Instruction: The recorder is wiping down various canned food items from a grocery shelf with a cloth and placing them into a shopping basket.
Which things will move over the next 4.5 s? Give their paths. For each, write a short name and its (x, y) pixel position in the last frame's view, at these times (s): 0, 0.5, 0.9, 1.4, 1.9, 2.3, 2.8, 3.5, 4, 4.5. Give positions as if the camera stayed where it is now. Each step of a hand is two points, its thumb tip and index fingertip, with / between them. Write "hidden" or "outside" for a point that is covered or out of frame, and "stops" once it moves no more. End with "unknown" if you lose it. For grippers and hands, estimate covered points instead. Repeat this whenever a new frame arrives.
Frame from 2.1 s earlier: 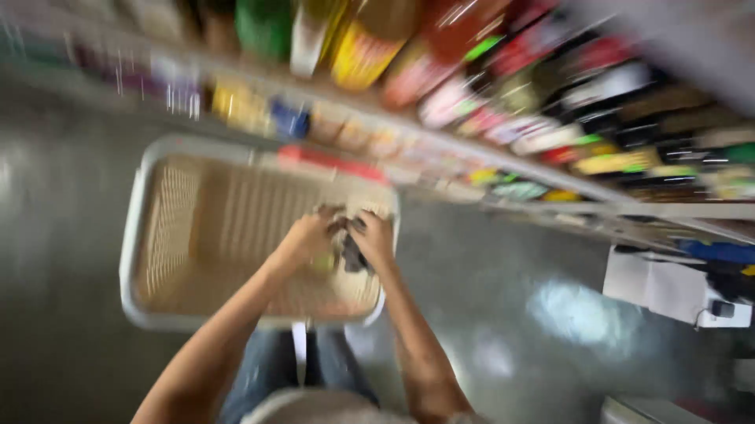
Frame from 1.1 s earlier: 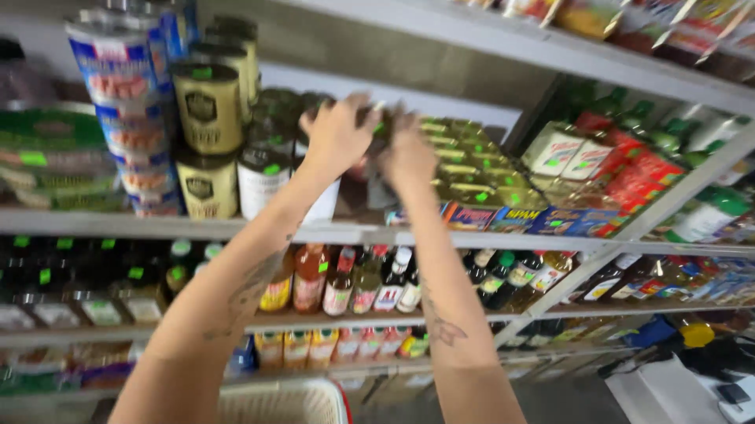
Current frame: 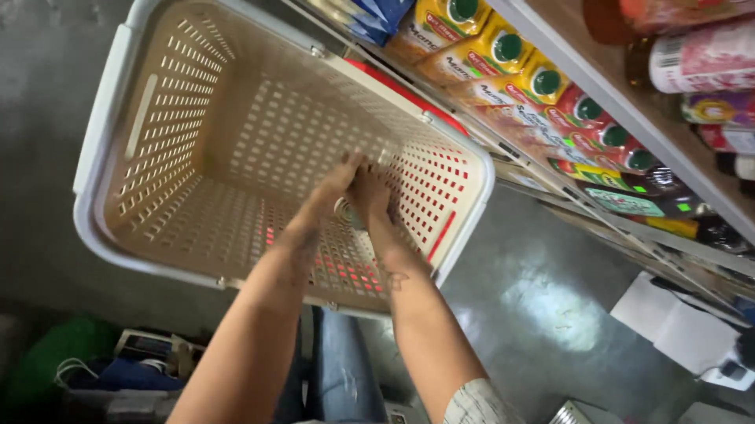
grey cloth: (403, 241) (376, 203) hidden hidden hidden hidden hidden (356, 143) hidden hidden
left hand: (342, 147)/(343, 150) (397, 185)/(397, 156) unknown
right hand: (346, 179)/(359, 167) (396, 160)/(391, 145) unknown

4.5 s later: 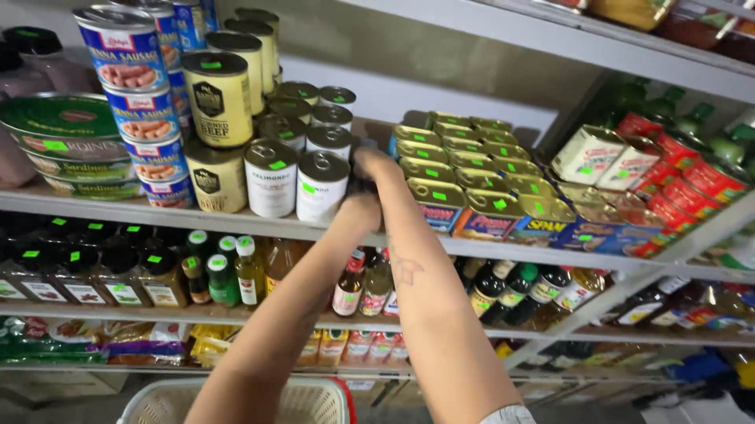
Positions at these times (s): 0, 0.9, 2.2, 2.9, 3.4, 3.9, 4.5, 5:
grey cloth: (363, 179) (369, 167) outside outside (286, 389) (281, 361) (353, 332) (369, 326)
pink salmon can with plain lid: hidden hidden hidden outside (253, 393) (304, 310) (342, 323) (308, 329)
left hand: (383, 203)/(379, 211) (389, 200)/(384, 200) outside outside outside/(254, 365) (279, 299)/(299, 293) (360, 348)/(340, 283) (318, 303)/(290, 289)
right hand: (358, 172)/(358, 171) (381, 164)/(369, 160) outside outside (262, 410)/(276, 360) (257, 393)/(280, 316) (348, 335)/(346, 319) (368, 324)/(359, 300)

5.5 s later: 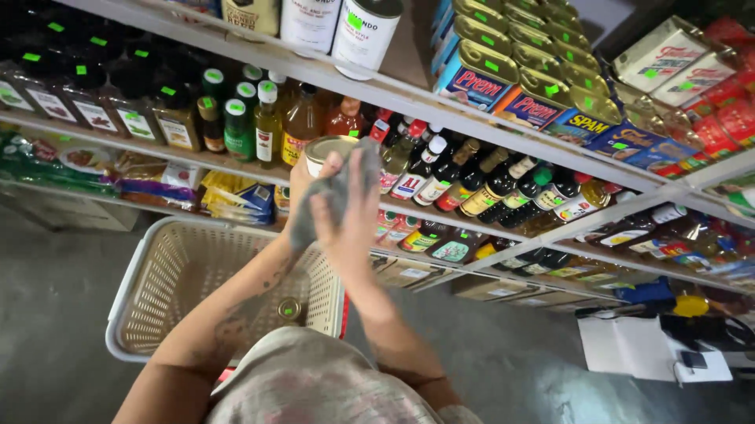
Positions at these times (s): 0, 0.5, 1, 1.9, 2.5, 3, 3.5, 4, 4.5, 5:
grey cloth: (330, 198) (380, 206) (349, 185) (381, 230) (362, 234) (408, 184) (383, 189) (370, 229) (390, 219) (390, 198)
pink salmon can with plain lid: (330, 171) (357, 171) (338, 167) (365, 191) (378, 172) (360, 189) (349, 186) (350, 180) (360, 182) (352, 196)
left hand: (344, 155)/(338, 147) (386, 175)/(354, 136) (339, 164)/(337, 147) (355, 159)/(362, 155) (353, 148)/(359, 126) (380, 225)/(368, 152) (368, 219)/(361, 153) (354, 176)/(344, 146) (320, 158)/(361, 158) (371, 238)/(368, 166)
right hand: (324, 191)/(360, 150) (384, 188)/(388, 178) (343, 185)/(361, 148) (399, 176)/(387, 157) (359, 208)/(391, 185) (402, 185)/(397, 173) (380, 196)/(379, 179) (387, 176)/(379, 156) (404, 179)/(388, 167) (380, 188)/(376, 175)

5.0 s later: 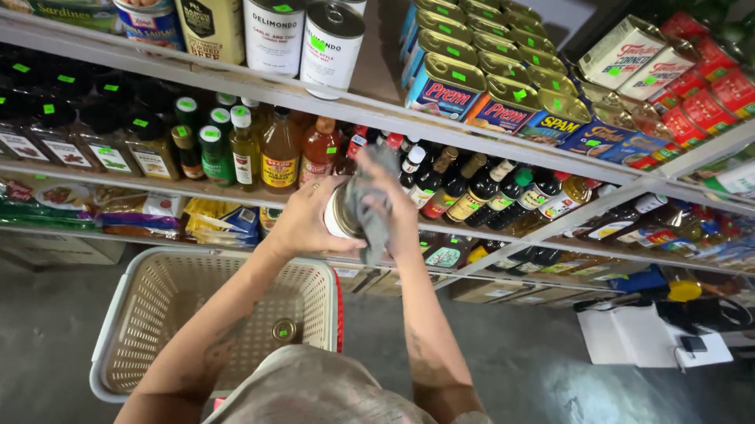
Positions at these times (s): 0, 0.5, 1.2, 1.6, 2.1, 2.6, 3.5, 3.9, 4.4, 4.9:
grey cloth: (373, 210) (375, 205) (415, 182) (370, 185) (379, 157) (381, 175) (390, 165) (388, 149) (388, 154) (359, 218)
pink salmon can with plain lid: (336, 210) (333, 195) (383, 129) (418, 57) (405, 54) (398, 44) (397, 34) (398, 29) (396, 23) hidden
left hand: (358, 250)/(350, 179) (342, 180)/(324, 158) (415, 176)/(380, 102) (428, 94)/(391, 1) (408, 91)/(375, 22) (385, 86)/(370, 71) (380, 72)/(374, 78) (402, 45)/(388, 76) (406, 41)/(389, 72) (349, 210)/(355, 180)
right hand: (362, 200)/(358, 188) (397, 173)/(393, 154) (413, 178)/(427, 165) (372, 147)/(415, 107) (379, 130)/(401, 101) (382, 137)/(396, 89) (386, 121)/(387, 92) (388, 101)/(389, 84) (387, 98)/(387, 91) (343, 210)/(348, 181)

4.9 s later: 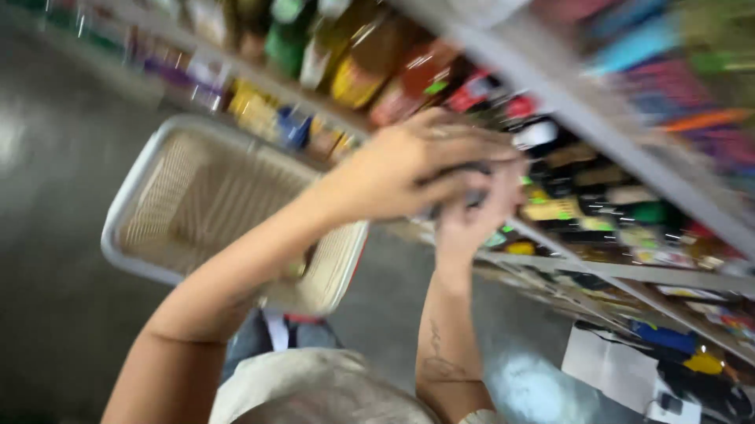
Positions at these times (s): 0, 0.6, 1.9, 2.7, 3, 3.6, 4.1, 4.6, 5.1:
grey cloth: (470, 188) hidden (411, 132) (616, 128) (547, 148) (581, 114) (614, 177) (518, 98) (512, 79)
pink salmon can with green-stickered lid: hidden (333, 271) (370, 116) (504, 133) (514, 75) (498, 77) (492, 67) (485, 57) (462, 111)
left hand: (475, 179)/(503, 144) (330, 252)/(320, 254) (380, 165)/(408, 34) (502, 95)/(511, 75) (519, 66)/(533, 23) (514, 156)/(535, 7) (530, 116)/outside (538, 46)/(507, 7) (523, 49)/(495, 47)
right hand: (455, 170)/(479, 136) (324, 253)/(334, 242) (392, 158)/(475, 73) (729, 55)/(658, 19) (631, 95)/(621, 29) (568, 110)/(608, 92) (621, 146)/(603, 140) (494, 112)/(586, 31) (461, 113)/(539, 37)

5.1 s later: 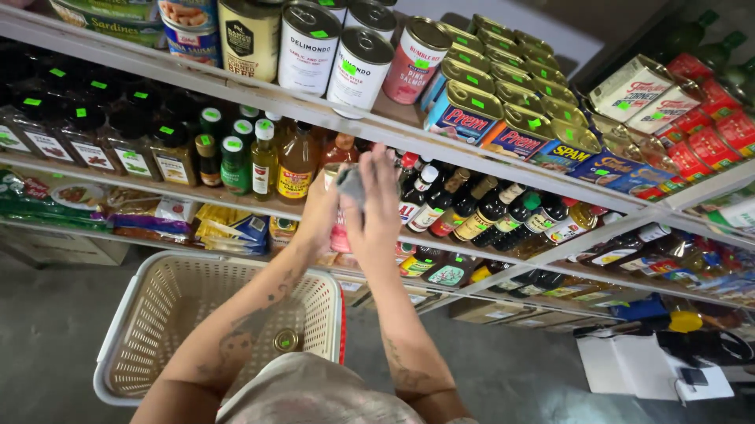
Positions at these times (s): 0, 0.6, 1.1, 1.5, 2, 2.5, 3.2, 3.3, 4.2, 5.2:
grey cloth: (352, 186) (353, 197) (377, 195) (356, 263) (371, 226) (345, 260) (358, 197) (384, 197) (361, 203) (383, 234)
pink salmon can with green-stickered lid: (342, 206) (342, 197) (341, 218) (340, 210) (358, 210) (371, 207) (355, 186) (358, 208) (349, 178) (365, 208)
left hand: (351, 171)/(347, 168) (366, 223)/(347, 162) (316, 192)/(346, 178) (309, 179)/(335, 157) (360, 195)/(349, 174) (368, 182)/(370, 163) (339, 167)/(346, 158) (339, 173)/(346, 164) (355, 167)/(352, 166) (385, 192)/(366, 175)
right hand: (338, 209)/(351, 167) (350, 201)/(356, 188) (397, 169)/(403, 168) (345, 227)/(368, 188) (391, 187)/(391, 170) (399, 214)/(381, 210) (360, 208)/(379, 177) (385, 196)/(381, 179) (359, 210)/(382, 182) (398, 189)/(395, 168)

